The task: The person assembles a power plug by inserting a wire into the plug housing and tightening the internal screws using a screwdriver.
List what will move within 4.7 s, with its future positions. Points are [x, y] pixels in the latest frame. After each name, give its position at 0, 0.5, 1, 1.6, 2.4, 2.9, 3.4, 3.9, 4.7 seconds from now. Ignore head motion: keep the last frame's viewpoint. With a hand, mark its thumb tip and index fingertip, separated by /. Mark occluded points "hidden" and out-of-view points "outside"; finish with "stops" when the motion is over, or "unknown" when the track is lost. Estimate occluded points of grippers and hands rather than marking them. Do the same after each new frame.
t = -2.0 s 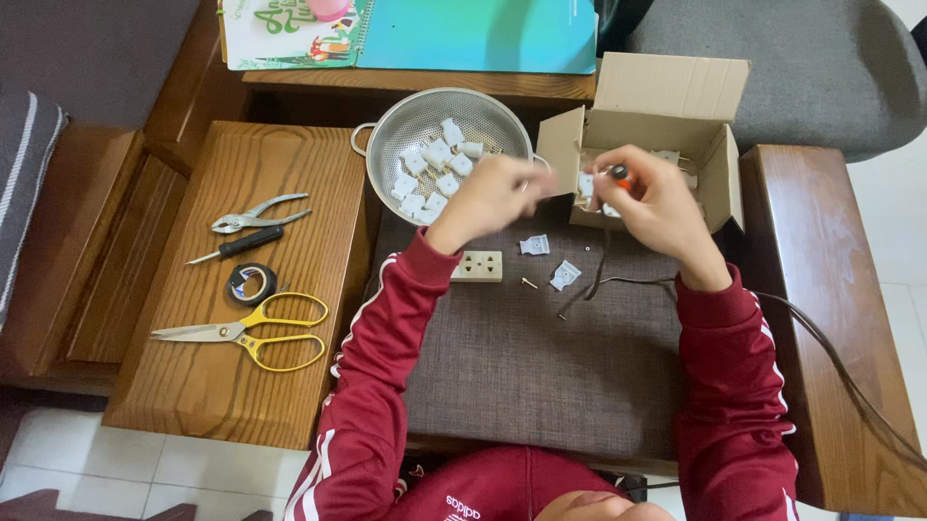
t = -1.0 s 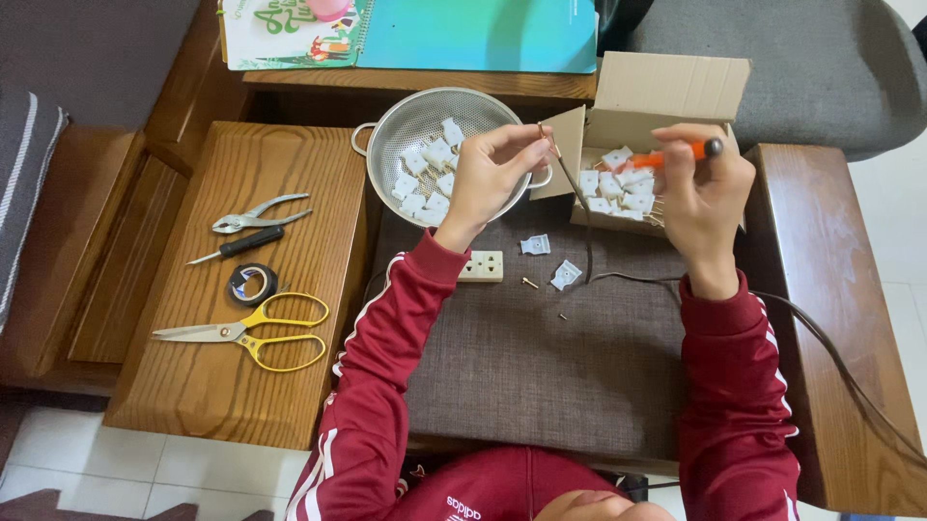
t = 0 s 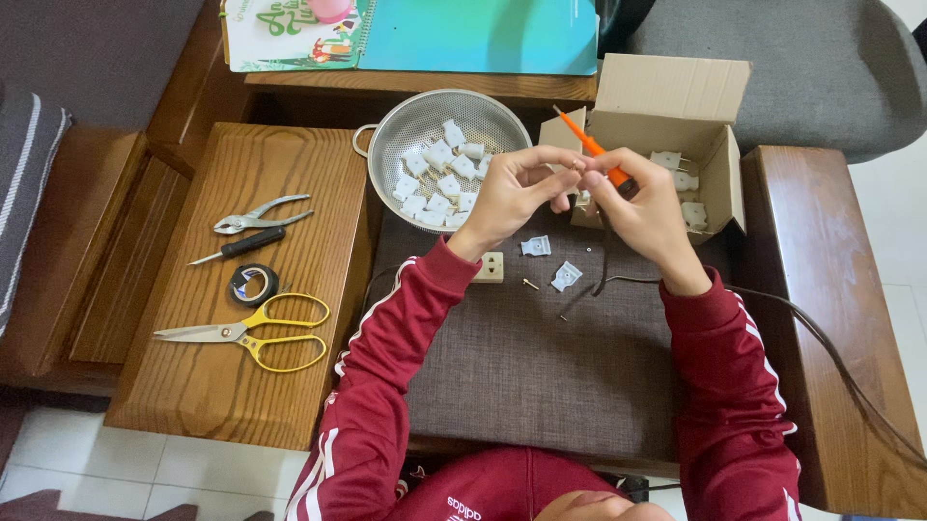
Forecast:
orange screwdriver: [591, 146] [622, 127] [601, 162] [601, 160] [604, 159] [607, 154] [599, 161] [606, 162] [608, 158]
brass plug pin: [582, 164] [547, 130] [539, 126] [537, 125] [538, 123] [538, 124] [531, 122] [537, 124] [539, 125]
left hand: [577, 177]/[584, 158] [546, 144]/[548, 129] [538, 139]/[543, 125] [536, 140]/[542, 128] [537, 137]/[539, 129] [537, 136]/[538, 126] [532, 133]/[535, 125] [536, 135]/[538, 127] [538, 136]/[542, 129]
right hand: [586, 174]/[582, 166] [641, 147]/[622, 120] [610, 163]/[602, 151] [608, 167]/[599, 153] [641, 151]/[617, 167] [616, 158]/[624, 143] [636, 155]/[611, 147] [619, 160]/[626, 140] [638, 152]/[630, 142]

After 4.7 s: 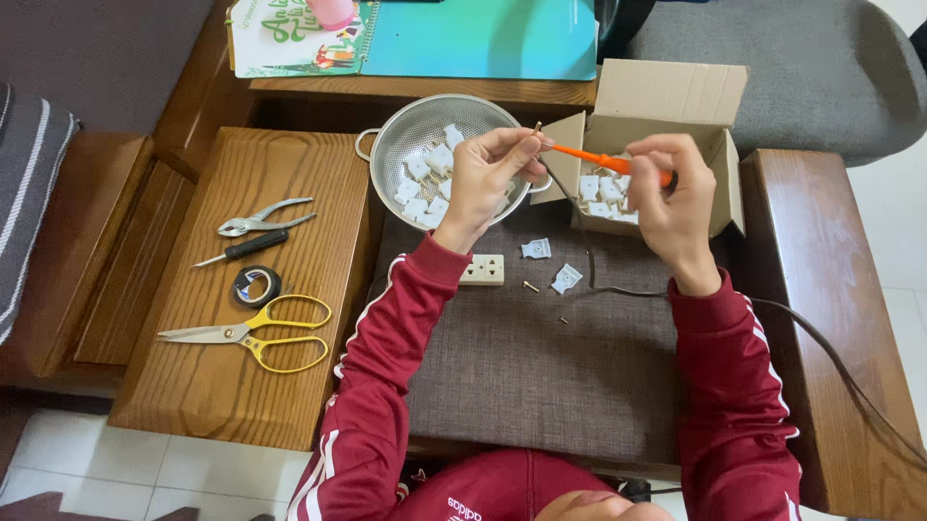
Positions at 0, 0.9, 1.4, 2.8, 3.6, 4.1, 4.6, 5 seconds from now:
orange screwdriver: [607, 161] [605, 192] [600, 179] [622, 197] [646, 197] [615, 172] [607, 166] [602, 162]
brass plug pin: [539, 129] [552, 144] [524, 122] [581, 165] [562, 144] [535, 128] [534, 126] [528, 122]
left hand: [538, 139]/[542, 133] [553, 154]/[561, 152] [528, 132]/[539, 127] [578, 175]/[581, 163] [560, 157]/[566, 148] [539, 144]/[549, 139] [533, 141]/[543, 138] [527, 136]/[536, 128]
right hand: [637, 155]/[629, 145] [576, 191]/[573, 182] [581, 181]/[579, 169] [583, 174]/[588, 172] [636, 197]/[603, 166] [631, 172]/[632, 165] [608, 166]/[615, 160] [611, 163]/[616, 154]

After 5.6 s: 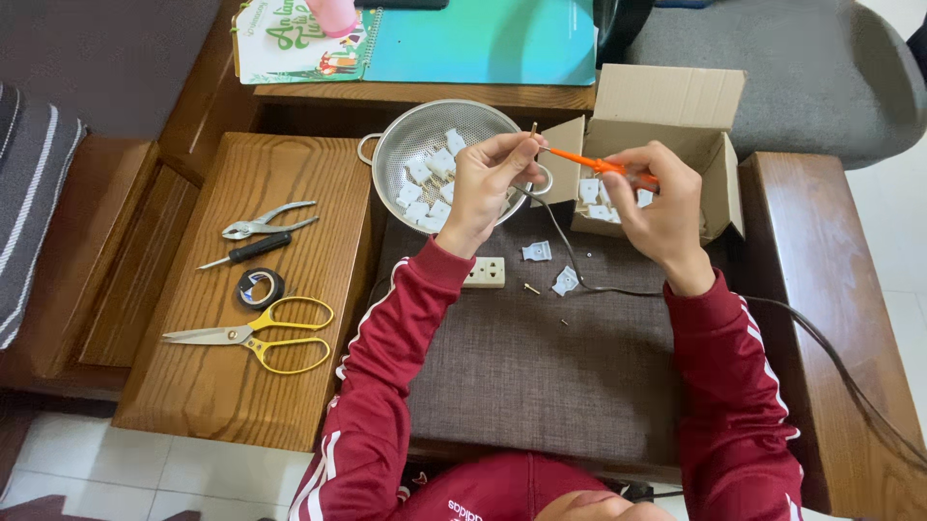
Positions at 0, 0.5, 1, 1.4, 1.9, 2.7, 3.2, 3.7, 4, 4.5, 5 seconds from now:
left hand: [534, 143]/[539, 136] [540, 148]/[544, 140] [543, 148]/[542, 138] [545, 150]/[544, 139] [540, 146]/[541, 137] [544, 150]/[542, 140] [548, 150]/[545, 140] stops
right hand: [601, 169]/[604, 159] [615, 162]/[612, 164] [616, 155]/[612, 149] [619, 156]/[605, 159] [605, 165]/[609, 151] [616, 159]/[604, 162] stops

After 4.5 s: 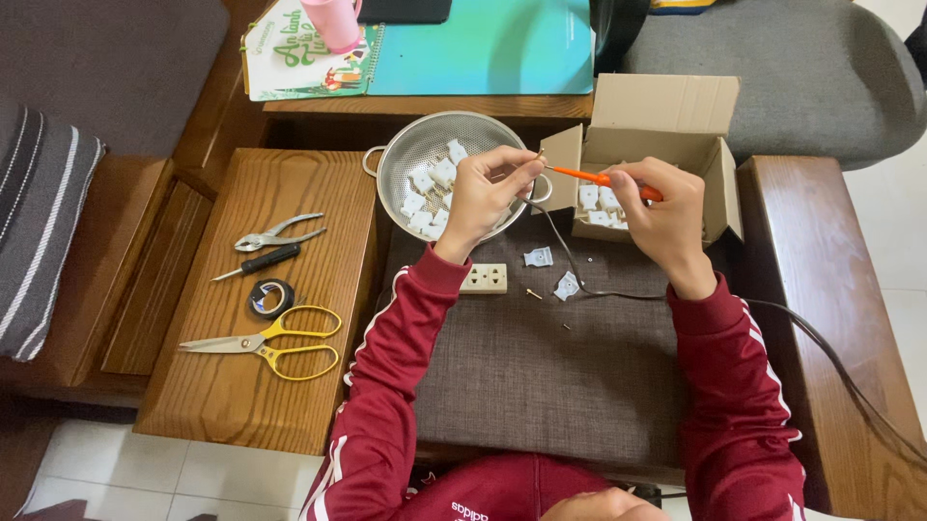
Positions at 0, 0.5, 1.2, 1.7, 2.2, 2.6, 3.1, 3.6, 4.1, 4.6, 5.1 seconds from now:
right hand: [611, 168]/[603, 174] [612, 168]/[603, 176] [612, 167]/[605, 175] [612, 169]/[605, 174] [614, 170]/[606, 176] [610, 170]/[605, 173] [611, 172]/[604, 175] [600, 175]/[603, 168] stops

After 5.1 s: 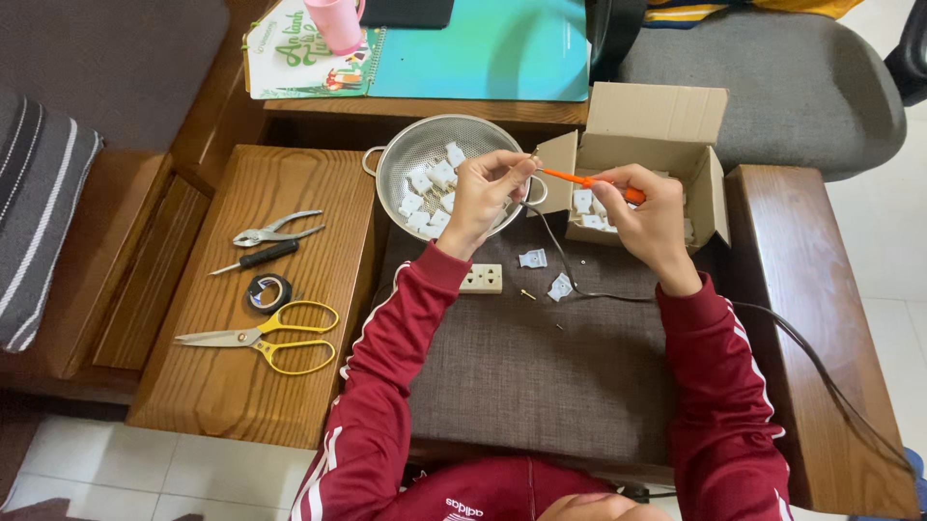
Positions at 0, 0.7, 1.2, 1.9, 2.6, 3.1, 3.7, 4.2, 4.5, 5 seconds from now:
brass plug pin: [535, 156] [533, 149] [530, 146] [531, 145] [532, 146] [533, 147] [532, 144] [487, 123] [515, 143] hidden
left hand: [536, 161]/[536, 152] [531, 159]/[535, 154] [529, 158]/[531, 152] [527, 155]/[531, 149] [528, 158]/[532, 151] [527, 159]/[532, 151] [526, 158]/[529, 150] [483, 134]/[491, 129] [516, 157]/[514, 150] [541, 314]/[549, 310]
right hand: [594, 181]/[589, 175] [586, 181]/[587, 175] [591, 178]/[586, 174] [581, 179]/[585, 166] [583, 182]/[589, 171] [582, 187]/[582, 177] [581, 187]/[579, 176] [577, 196]/[570, 178] [588, 192]/[565, 182] [574, 207]/[565, 188]

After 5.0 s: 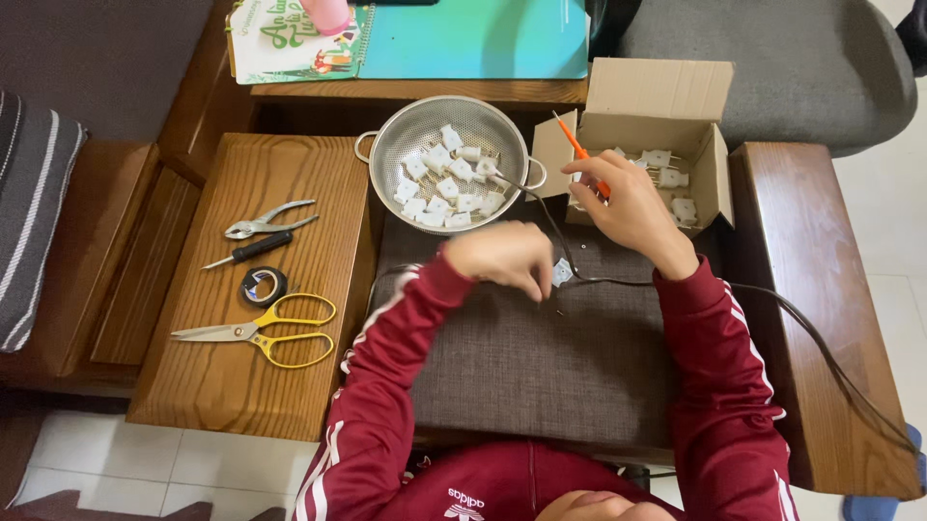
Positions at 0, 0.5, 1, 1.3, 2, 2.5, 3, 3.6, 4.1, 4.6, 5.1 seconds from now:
brass plug pin: hidden hidden hidden hidden [511, 126] [523, 138] [522, 136] [522, 139] [531, 143] stops
left hand: [541, 302]/[549, 297] [537, 303]/[539, 288] [524, 266]/[535, 251] [527, 262]/[530, 260] [514, 135]/[514, 119] [523, 142]/[524, 127] [524, 142]/[522, 128] [525, 144]/[522, 130] [532, 149]/[530, 135] [530, 148]/[526, 131] [532, 151]/[528, 139]
right hand: [574, 192]/[564, 172] [576, 188]/[565, 169] [578, 187]/[567, 168] [578, 187]/[567, 168] [585, 167]/[583, 137] [595, 159]/[582, 143] [595, 159]/[584, 141] [585, 173]/[586, 148] [600, 155]/[602, 143] [593, 156]/[592, 146] [618, 145]/[604, 143]

